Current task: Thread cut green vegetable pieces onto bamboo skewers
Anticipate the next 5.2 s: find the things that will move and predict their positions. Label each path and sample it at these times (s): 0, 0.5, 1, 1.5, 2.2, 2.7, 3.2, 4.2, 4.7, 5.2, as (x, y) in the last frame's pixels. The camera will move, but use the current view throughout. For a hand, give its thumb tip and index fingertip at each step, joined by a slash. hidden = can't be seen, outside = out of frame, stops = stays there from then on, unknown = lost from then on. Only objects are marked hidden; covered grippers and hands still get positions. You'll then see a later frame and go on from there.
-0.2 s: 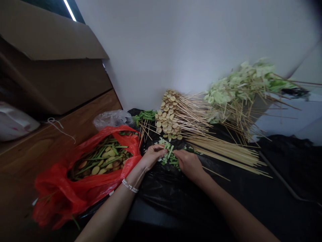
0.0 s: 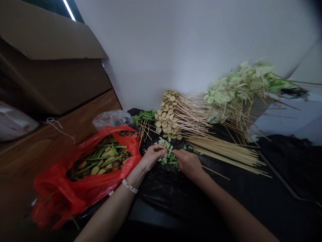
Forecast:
bamboo skewer with green pieces: (194, 163) (198, 157) (196, 158) (195, 160) (196, 161) (195, 162) (201, 156) (197, 158) stops
cut green bean piece: (167, 149) (172, 139) (170, 141) (168, 145) (168, 147) (168, 147) (175, 136) (170, 143) (170, 144) (169, 145)
cut green bean piece: hidden (172, 158) (161, 145) (158, 140) (160, 141) (164, 145) (173, 135) (168, 141) (167, 143) (167, 144)
cut green bean piece: hidden hidden hidden hidden hidden hidden (176, 160) (160, 139) stops
left hand: (167, 150)/(166, 149) (176, 165)/(176, 163) (162, 143)/(161, 143) (157, 142)/(157, 140) (158, 144)/(157, 142) (165, 146)/(164, 145) (180, 165)/(179, 163) (158, 142)/(159, 140) stops
right hand: (178, 156)/(173, 154) (183, 147)/(178, 144) (181, 149)/(177, 146) (178, 153)/(174, 150) (179, 154)/(175, 153) (179, 153)/(175, 150) (186, 145)/(182, 142) (181, 150)/(177, 147) stops

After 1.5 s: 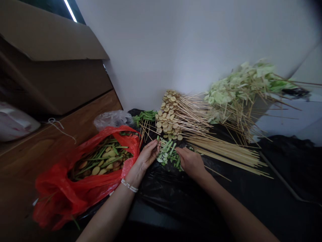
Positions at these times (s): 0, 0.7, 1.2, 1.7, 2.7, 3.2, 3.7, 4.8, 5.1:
bamboo skewer with green pieces: (196, 161) (197, 162) (195, 162) (202, 157) (198, 159) (198, 160) (198, 160) (196, 162) (195, 162)
cut green bean piece: (169, 145) (168, 148) (169, 147) (176, 137) (171, 143) (170, 145) (170, 145) (170, 148) (169, 148)
cut green bean piece: (158, 141) (160, 142) (165, 145) (173, 135) (168, 142) (168, 143) (168, 144) (167, 147) (167, 147)
cut green bean piece: hidden hidden hidden (177, 160) (160, 139) (160, 139) (159, 139) (162, 143) (164, 144)
left hand: (158, 142)/(157, 140) (159, 145)/(158, 142) (165, 146)/(165, 145) (181, 165)/(179, 164) (159, 142)/(159, 140) (158, 142)/(159, 140) (158, 142)/(159, 141) (162, 145)/(161, 145) (163, 146)/(163, 146)
right hand: (179, 153)/(175, 151) (180, 155)/(175, 153) (180, 153)/(175, 150) (186, 145)/(182, 143) (182, 151)/(177, 148) (181, 152)/(177, 149) (182, 153)/(177, 150) (181, 155)/(176, 153) (178, 154)/(174, 155)

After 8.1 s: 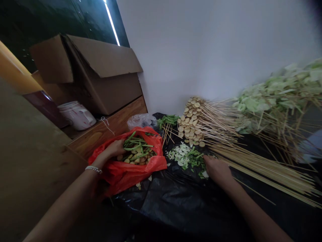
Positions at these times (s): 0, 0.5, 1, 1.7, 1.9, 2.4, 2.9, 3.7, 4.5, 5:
bamboo skewer with green pieces: (230, 176) (230, 176) (230, 176) (241, 166) (247, 171) (247, 171) hidden hidden hidden hidden
bunch of green beans: (128, 142) (120, 136) (111, 134) (131, 119) (165, 128) (201, 152) (202, 152) (198, 157) stops
left hand: (129, 149)/(128, 145) (123, 143)/(126, 136) (116, 142)/(123, 133) (140, 122)/(145, 116) (170, 136)/(179, 128) (195, 153)/(204, 148) (190, 148)/(196, 144) (190, 145)/(193, 141) (196, 153)/(196, 153) (200, 158)/(199, 160)
right hand: (207, 162)/(206, 162) (207, 162)/(206, 163) (207, 162)/(206, 163) (224, 158)/(225, 164) (227, 163)/(236, 171) (268, 141)/(264, 143) (218, 147)/(215, 148) (208, 153)/(204, 148) (203, 156)/(202, 153) (203, 159)/(201, 161)

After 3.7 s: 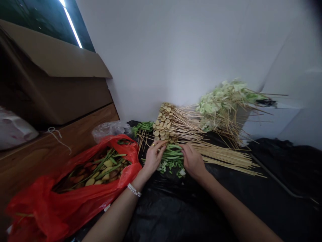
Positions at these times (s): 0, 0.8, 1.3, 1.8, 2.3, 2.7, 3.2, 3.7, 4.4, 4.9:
curved green bean: hidden (173, 153) (174, 154) (173, 156) (174, 154) (180, 153) (189, 141) (182, 144) (175, 153) (173, 153)
left hand: (165, 147)/(168, 143) (172, 154)/(172, 154) (176, 158)/(176, 161) (173, 154)/(172, 159) (173, 150)/(174, 155) (172, 150)/(173, 155) (156, 143)/(156, 147) (175, 155)/(175, 155) (175, 154)/(174, 154) (173, 153)/(172, 153)
right hand: (182, 151)/(178, 148) (178, 156)/(178, 153) (179, 159)/(178, 161) (175, 157)/(172, 162) (177, 155)/(174, 155) (183, 147)/(181, 147) (197, 138)/(197, 138) (190, 141)/(190, 140) (179, 153)/(176, 151) (178, 154)/(172, 151)

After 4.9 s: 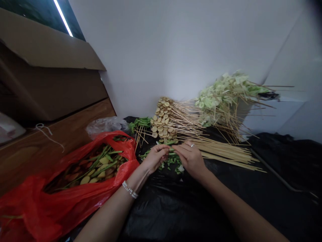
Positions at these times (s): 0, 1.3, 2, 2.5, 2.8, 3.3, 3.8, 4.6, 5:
curved green bean: (172, 149) (174, 156) (202, 134) (180, 154) (178, 152) (179, 153) (157, 150) (154, 149) (150, 148)
left hand: (171, 150)/(171, 150) (171, 148)/(171, 148) (168, 149)/(167, 150) (172, 147)/(177, 151) (180, 157)/(178, 164) (178, 151)/(174, 159) (161, 140)/(162, 143) (155, 143)/(157, 140) (151, 139)/(151, 142)
right hand: (176, 151)/(171, 148) (175, 149)/(177, 149) (207, 128)/(210, 129) (182, 143)/(184, 139) (177, 149)/(179, 147) (180, 145)/(183, 145) (180, 144)/(183, 145) (176, 154)/(173, 153) (180, 147)/(179, 147)

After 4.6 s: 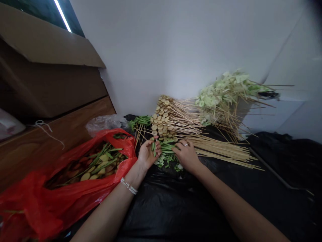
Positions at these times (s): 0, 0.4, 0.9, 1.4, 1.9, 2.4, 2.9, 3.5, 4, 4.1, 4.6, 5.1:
long green bean: hidden (172, 141) (165, 139) (171, 146) (184, 140) (179, 136) (174, 146) (171, 146) stops
left hand: (155, 141)/(157, 138) (151, 137)/(151, 140) (169, 144)/(171, 146) (170, 154)/(173, 159) (174, 152)/(175, 157) (169, 147)/(169, 153) (172, 148)/(171, 156) (168, 145)/(168, 152) (168, 147)/(170, 149) (169, 148)/(172, 146) (171, 154)/(174, 154) (169, 152)/(170, 157)
right hand: (175, 152)/(173, 151) (180, 145)/(179, 145) (173, 151)/(172, 150) (173, 147)/(171, 151) (179, 141)/(180, 144) (176, 148)/(175, 147) (181, 145)/(176, 139) (180, 149)/(175, 142) (179, 150)/(175, 144) (179, 149)/(176, 143) (176, 152)/(176, 155) (174, 153)/(173, 153)

